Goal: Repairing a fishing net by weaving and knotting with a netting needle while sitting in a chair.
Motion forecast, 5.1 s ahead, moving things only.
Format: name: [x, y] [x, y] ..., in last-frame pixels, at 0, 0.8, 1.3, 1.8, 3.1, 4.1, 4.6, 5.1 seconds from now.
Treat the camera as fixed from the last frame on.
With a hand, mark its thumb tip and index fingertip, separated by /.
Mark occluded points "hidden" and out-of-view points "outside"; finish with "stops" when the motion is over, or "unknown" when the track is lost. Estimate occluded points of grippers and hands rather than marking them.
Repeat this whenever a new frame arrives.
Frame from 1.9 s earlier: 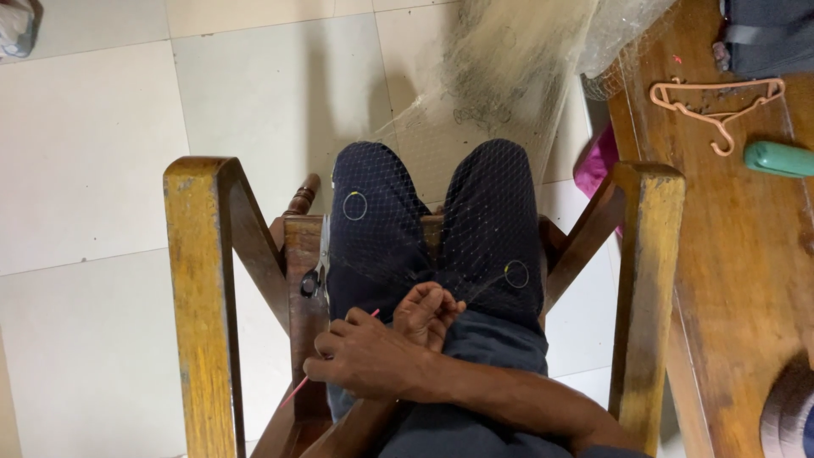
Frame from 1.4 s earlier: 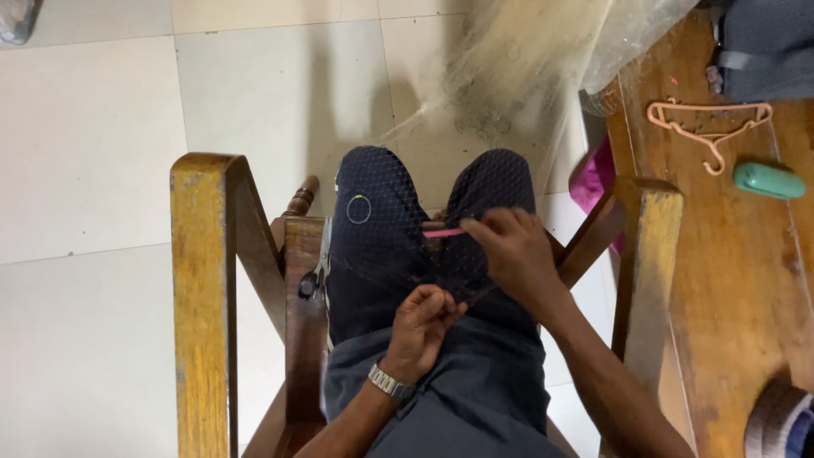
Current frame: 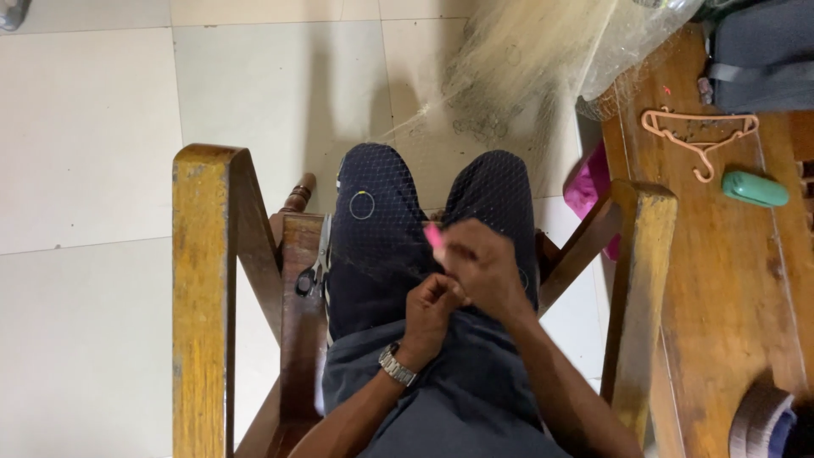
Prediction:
pink netting needle: [438, 242] [354, 374] [472, 256] [444, 291] [377, 425] [558, 295] [532, 217] [466, 256]
translucent fishing net: [505, 104] [514, 107] [503, 113] [510, 106] [516, 103] [516, 106] [502, 100] [488, 98]
left hand: [461, 289]/[459, 290] [462, 310]/[461, 306] [437, 282]/[450, 296] [435, 278]/[450, 290] [452, 289]/[448, 289] [457, 287]/[453, 297] [471, 310]/[471, 306] [477, 316]/[475, 315]
right hand: [438, 250]/[438, 245] [376, 373]/[356, 376] [489, 242]/[475, 243] [461, 288]/[452, 276] [402, 390]/[384, 398] [570, 312]/[559, 311] [578, 259]/[552, 248] [492, 256]/[490, 263]

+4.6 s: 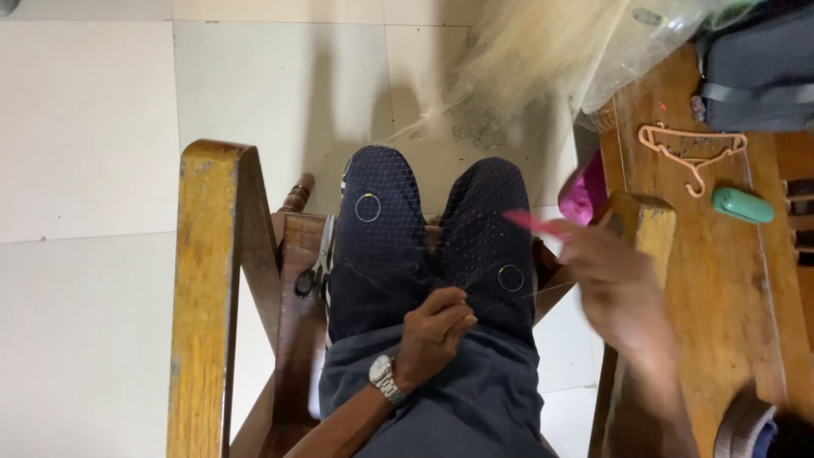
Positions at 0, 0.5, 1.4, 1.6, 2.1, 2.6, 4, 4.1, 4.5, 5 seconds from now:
pink netting needle: [537, 225] [467, 262] [435, 258] [421, 262] [466, 253] [470, 261] [209, 380] [210, 388] [207, 408] [194, 397]
translucent fishing net: [509, 109] [495, 107] [481, 106] [478, 105] [486, 106] [491, 104] [493, 108] stops
left hand: [473, 316]/[472, 312] [479, 322]/[476, 321] [473, 326]/[473, 325] [472, 325]/[470, 324] [465, 321]/[467, 320] [471, 326]/[472, 327] [413, 292]/[411, 285] [414, 292]/[414, 285] [420, 293]/[420, 286] [422, 294]/[422, 294]
right hand: [582, 268]/[557, 256] [493, 262]/[492, 270] [463, 278]/[439, 247] [438, 259]/[427, 250] [511, 260]/[468, 239] [510, 267]/[478, 253] [243, 354]/[232, 358] [249, 363]/[233, 368] [260, 384]/[227, 389] [248, 371]/[219, 382]

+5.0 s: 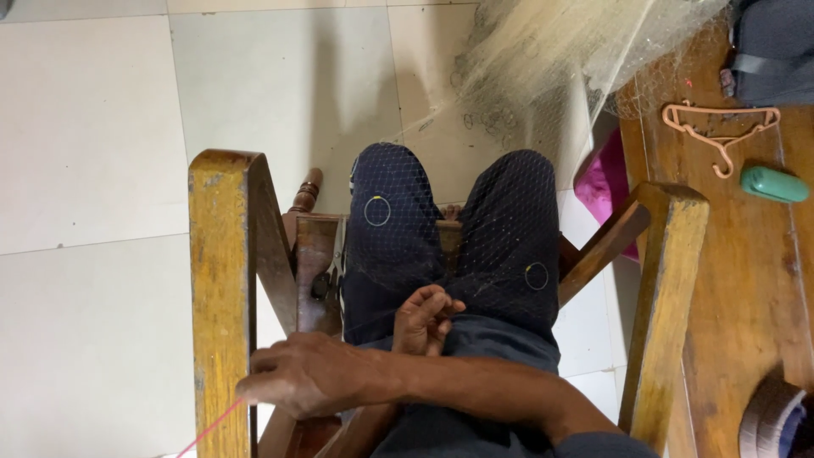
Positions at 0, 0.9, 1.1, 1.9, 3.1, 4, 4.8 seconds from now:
pink netting needle: [223, 417] [232, 431] [261, 408] [445, 284] [433, 265] [254, 430] [484, 251]
left hand: [443, 295]/[443, 295] [439, 290]/[444, 295] [439, 292]/[443, 297] [445, 286]/[443, 288] [451, 289]/[453, 291] [449, 302]/[450, 306] [430, 275]/[446, 292]
right hand: [274, 386]/[246, 400] [260, 408]/[256, 411] [294, 363]/[285, 362] [454, 288]/[458, 286] [449, 277]/[444, 262] [276, 437]/[260, 443] [506, 250]/[496, 246]

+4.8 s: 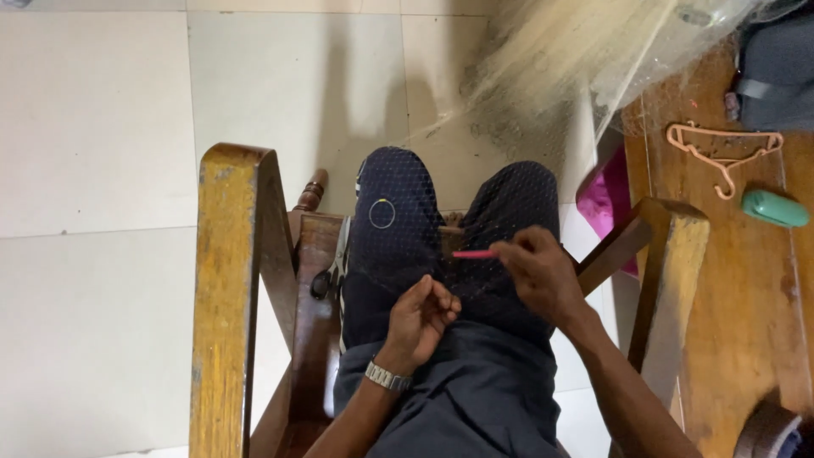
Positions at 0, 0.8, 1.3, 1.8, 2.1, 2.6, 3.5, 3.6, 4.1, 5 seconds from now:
pink netting needle: [483, 254] [315, 442] [326, 429] [340, 412] [350, 400] [474, 249] [397, 233] [366, 209] [278, 204] [253, 240]
left hand: [428, 275]/[443, 293] [425, 275]/[442, 296] [444, 296]/[440, 286] [458, 297]/[447, 291] [445, 293]/[446, 289] [455, 296]/[453, 302] [432, 270]/[429, 275] [424, 273]/[421, 274] [407, 264]/[404, 260] [417, 254]/[416, 254]
right hand: [505, 254]/[496, 250] [334, 422]/[320, 410] [319, 432]/[316, 438] outside [381, 377]/[366, 375] [502, 245]/[494, 248] [408, 230]/[407, 231] [373, 215]/[369, 212] [295, 206]/[285, 199] [275, 237]/[262, 229]

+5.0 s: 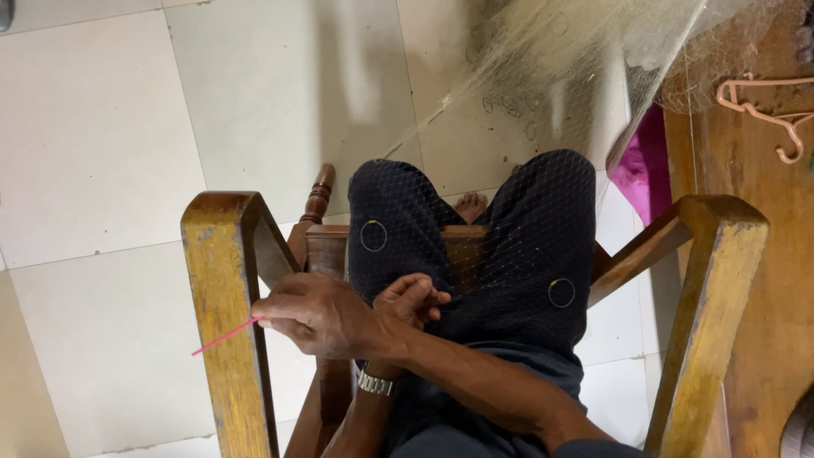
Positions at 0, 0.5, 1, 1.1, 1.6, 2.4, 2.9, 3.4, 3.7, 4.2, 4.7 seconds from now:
pink netting needle: [237, 329] [412, 213] [438, 278] [439, 280] [461, 258] [447, 279] [447, 280] [411, 256] [399, 208] [241, 330] [253, 320]
translucent fishing net: [537, 89] [529, 88] [532, 90] [530, 90] [524, 86] [515, 85] [517, 86] [521, 87] [513, 86] [527, 86] [524, 90]
right hand: [261, 319]/[244, 314] [418, 234]/[414, 234] [445, 287]/[446, 280] [445, 287]/[449, 282] [480, 270]/[465, 250] [469, 297]/[458, 277] [466, 294]/[457, 277] [416, 261]/[424, 260] [410, 213]/[413, 225] [271, 323]/[254, 312] [276, 333]/[270, 337]

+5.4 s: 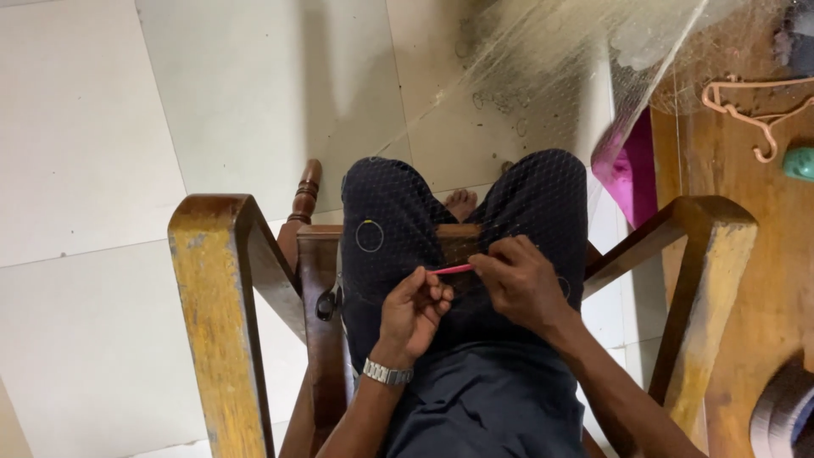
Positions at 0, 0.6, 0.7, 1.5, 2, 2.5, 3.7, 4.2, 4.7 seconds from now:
pink netting needle: [458, 268] outside outside outside [453, 322] [502, 274] [457, 267] stops
translucent fishing net: [530, 89] [536, 95] [537, 99] [559, 106] [538, 108] [540, 107] [526, 110] stops
left hand: [420, 269]/[435, 282] [418, 282]/[435, 292] [415, 287]/[434, 296] [394, 314]/[386, 306] [424, 287]/[400, 280] [417, 267]/[416, 269] [416, 285]/[416, 290] stops
right hand: [476, 267]/[471, 265] [314, 436]/[315, 448] [311, 448]/outside outside [466, 327]/[459, 322] [510, 284]/[505, 276] [430, 279]/[428, 276] [436, 275]/[431, 270] [430, 281]/[429, 279]

